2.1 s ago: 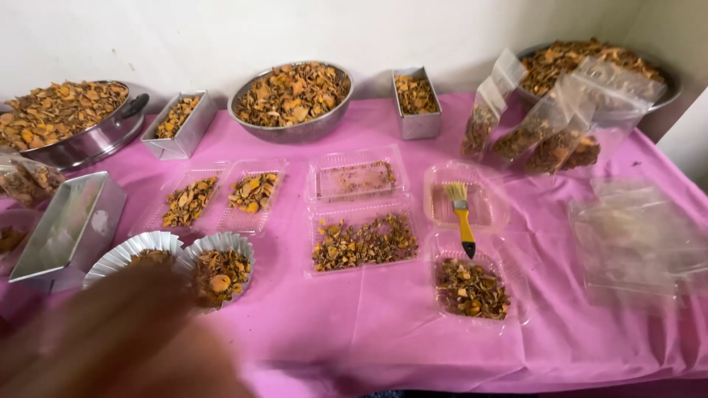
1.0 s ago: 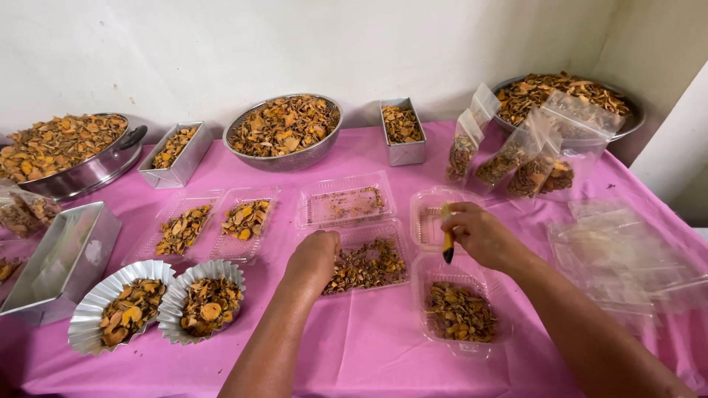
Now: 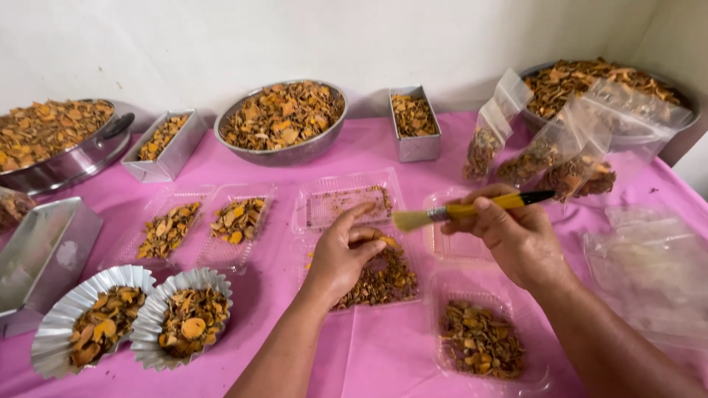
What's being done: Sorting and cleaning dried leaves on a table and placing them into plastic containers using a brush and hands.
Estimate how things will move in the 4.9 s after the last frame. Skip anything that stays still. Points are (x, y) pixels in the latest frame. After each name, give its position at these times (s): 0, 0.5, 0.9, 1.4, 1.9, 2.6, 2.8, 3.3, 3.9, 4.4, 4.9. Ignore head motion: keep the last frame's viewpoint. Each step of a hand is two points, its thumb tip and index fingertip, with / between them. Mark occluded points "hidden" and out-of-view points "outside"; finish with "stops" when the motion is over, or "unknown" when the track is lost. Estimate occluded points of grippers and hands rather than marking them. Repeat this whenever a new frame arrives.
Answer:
yellow-handled paintbrush: (470, 209) (468, 227) (441, 243) (450, 234) (466, 258) (516, 192) (505, 199) (494, 207) (490, 209) (454, 239) (452, 237)
dried orange slice: (387, 241) (389, 237) (410, 256) (424, 248) (390, 250) (453, 280) hidden hidden hidden hidden hidden
left hand: (382, 245)/(372, 203) (381, 240)/(373, 188) (403, 260)/(407, 226) (417, 264)/(407, 218) (388, 247)/(390, 234) (446, 286)/(461, 259) (479, 300)/(508, 296) (297, 287)/(328, 276) (331, 266)/(347, 265) (374, 252)/(381, 245) (377, 248)/(380, 239)
right hand: (476, 200)/(461, 202) (469, 217)/(459, 217) (420, 263)/(414, 246) (438, 248)/(430, 246) (451, 268)/(434, 256) (501, 190)/(493, 181) (487, 197)/(480, 188) (481, 199)/(475, 196) (475, 205)/(469, 200) (450, 237)/(436, 232) (453, 238)/(440, 229)

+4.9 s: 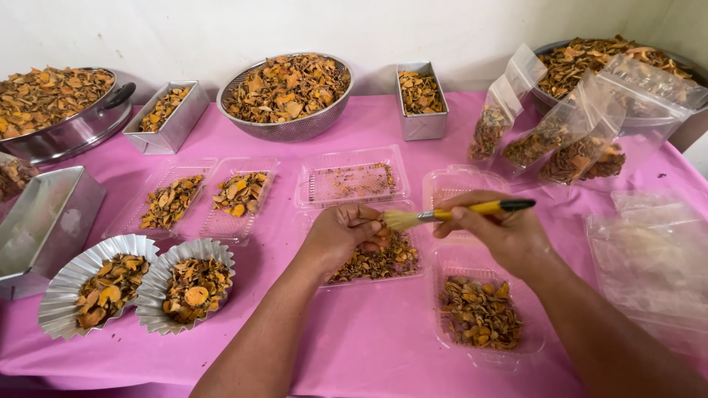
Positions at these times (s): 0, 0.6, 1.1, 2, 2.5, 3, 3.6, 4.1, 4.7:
yellow-handled paintbrush: (457, 212) (477, 203) (469, 207) (499, 178) (498, 180) (497, 181) (462, 208) (473, 205) (501, 177)
dried orange slice: (379, 224) (382, 222) (384, 220) (455, 279) hidden hidden hidden hidden hidden
left hand: (380, 225)/(383, 216) (376, 229)/(379, 221) (377, 223)/(380, 222) (445, 276)/(462, 271) (315, 247)/(335, 248) (314, 244)/(341, 235) (392, 235)/(376, 180) (387, 229)/(373, 186) (473, 281)/(483, 281)
right hand: (457, 215)/(444, 207) (468, 205)/(456, 197) (467, 205)/(454, 197) (491, 173)/(483, 168) (489, 173)/(485, 172) (488, 175)/(485, 174) (468, 206)/(456, 200) (458, 214)/(446, 202) (492, 173)/(484, 168)

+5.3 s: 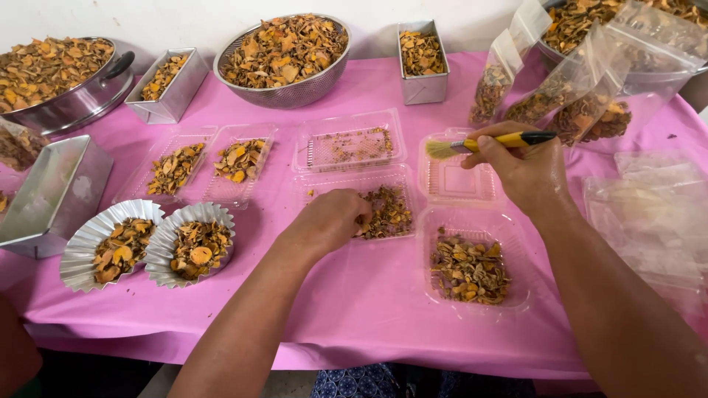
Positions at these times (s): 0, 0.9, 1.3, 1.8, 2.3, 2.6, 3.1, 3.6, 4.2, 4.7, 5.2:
yellow-handled paintbrush: (490, 143) (453, 175) (505, 136) (496, 140) (489, 147) (472, 156) (437, 186) (456, 168) (503, 134) (499, 138) (459, 163)
dried orange slice: hidden (373, 183) (439, 222) hidden hidden hidden hidden hidden hidden hidden hidden
left hand: (355, 230)/(365, 224) (380, 191)/(382, 185) (435, 218)/(445, 218) (340, 210)/(349, 204) (347, 209)/(350, 197) (368, 196)/(371, 184) (373, 194)/(370, 165) (372, 179)/(372, 142) (448, 227)/(470, 216) (345, 219)/(359, 212) (360, 204)/(363, 199)
right hand: (479, 139)/(470, 135) (453, 166)/(443, 160) (497, 128)/(492, 132) (487, 137)/(476, 129) (477, 141)/(467, 134) (465, 153)/(453, 144) (425, 189)/(416, 180) (456, 159)/(448, 154) (496, 127)/(492, 132) (491, 130)/(487, 134) (457, 161)/(445, 154)

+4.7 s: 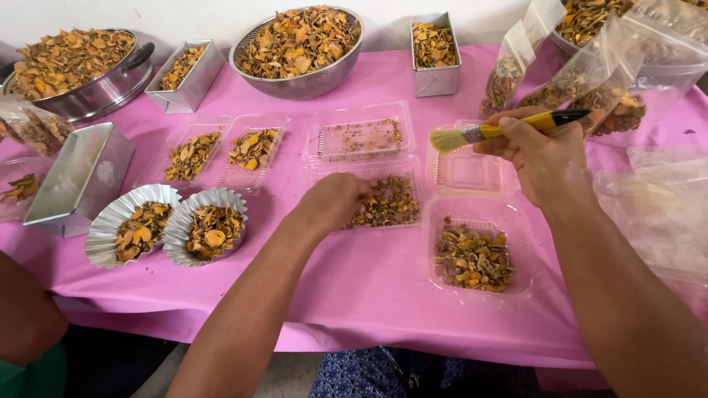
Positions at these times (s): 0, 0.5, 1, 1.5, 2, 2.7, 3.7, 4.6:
yellow-handled paintbrush: (509, 128) (468, 153) (444, 177) (499, 134) (510, 129) (500, 134) (468, 153) (446, 172)
dried orange slice: hidden (374, 190) (378, 187) (413, 175) hidden hidden hidden hidden
left hand: (354, 207)/(368, 201) (370, 193)/(373, 188) (377, 186)/(378, 183) (415, 179)/(416, 176) (397, 201)/(397, 213) (323, 209)/(350, 212) (368, 186)/(367, 177) (380, 186)/(378, 173)
right hand: (501, 120)/(497, 124) (466, 150)/(454, 143) (440, 179)/(430, 170) (490, 129)/(483, 130) (500, 120)/(494, 123) (489, 126)/(486, 127) (465, 146)/(455, 139) (448, 167)/(437, 162)

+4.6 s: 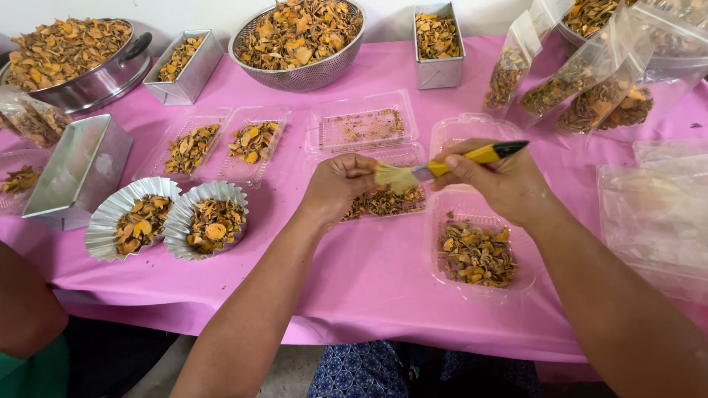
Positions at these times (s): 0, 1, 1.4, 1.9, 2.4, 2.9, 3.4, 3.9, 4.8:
yellow-handled paintbrush: (450, 165) (518, 118) (513, 122) (509, 124) (461, 152) (448, 163) (465, 147) (451, 155) (507, 123)
dried orange slice: hidden hidden hidden hidden (377, 177) (377, 169) (381, 164) (372, 158) hidden
left hand: (383, 179)/(381, 166) (429, 210)/(443, 211) (333, 207)/(350, 192) (341, 192)/(359, 196) (372, 185)/(372, 153) (373, 174)/(367, 125) (369, 169)/(355, 114) (369, 163)/(351, 135) (475, 238)/(489, 244)
right hand: (452, 160)/(440, 154) (512, 104)/(506, 109) (504, 110)/(499, 113) (500, 113)/(494, 117) (460, 146)/(444, 137) (452, 159)/(439, 151) (463, 149)/(448, 139) (458, 151)/(442, 140) (501, 115)/(493, 115)

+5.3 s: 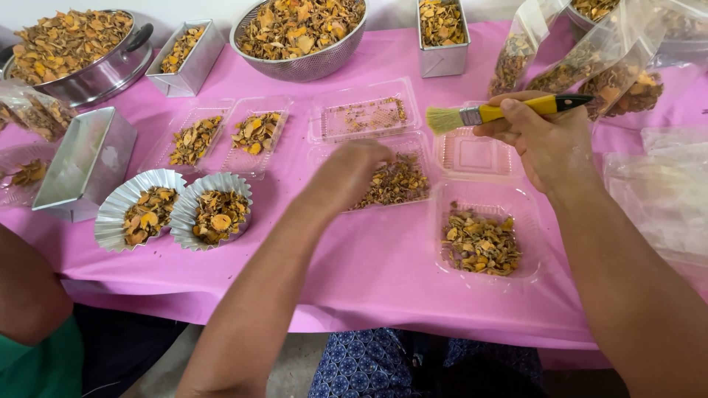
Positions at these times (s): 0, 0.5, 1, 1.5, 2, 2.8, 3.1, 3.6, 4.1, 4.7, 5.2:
yellow-handled paintbrush: (509, 111) (500, 120) (491, 126) (486, 133) (476, 141) (461, 147) (456, 149) (466, 141) (499, 116) (505, 114) (500, 119)
dried orange slice: hidden hidden hidden hidden (372, 167) (384, 155) (381, 153) (385, 150) (394, 162) (504, 224) hidden
left hand: (379, 173)/(397, 165) (354, 184)/(371, 168) (362, 178)/(381, 171) (366, 182)/(381, 177) (364, 167)/(376, 169) (382, 149)/(384, 144) (381, 146)/(382, 142) (383, 145)/(383, 140) (395, 155)/(398, 153) (495, 230)/(486, 234) (370, 194)/(395, 189)
right hand: (503, 103)/(497, 104) (493, 113)/(491, 115) (485, 121)/(479, 121) (481, 129)/(476, 127) (471, 138)/(466, 136) (465, 141)/(448, 134) (459, 148)/(442, 137) (460, 149)/(446, 134) (495, 116)/(489, 108) (498, 106)/(491, 105) (493, 112)/(490, 111)

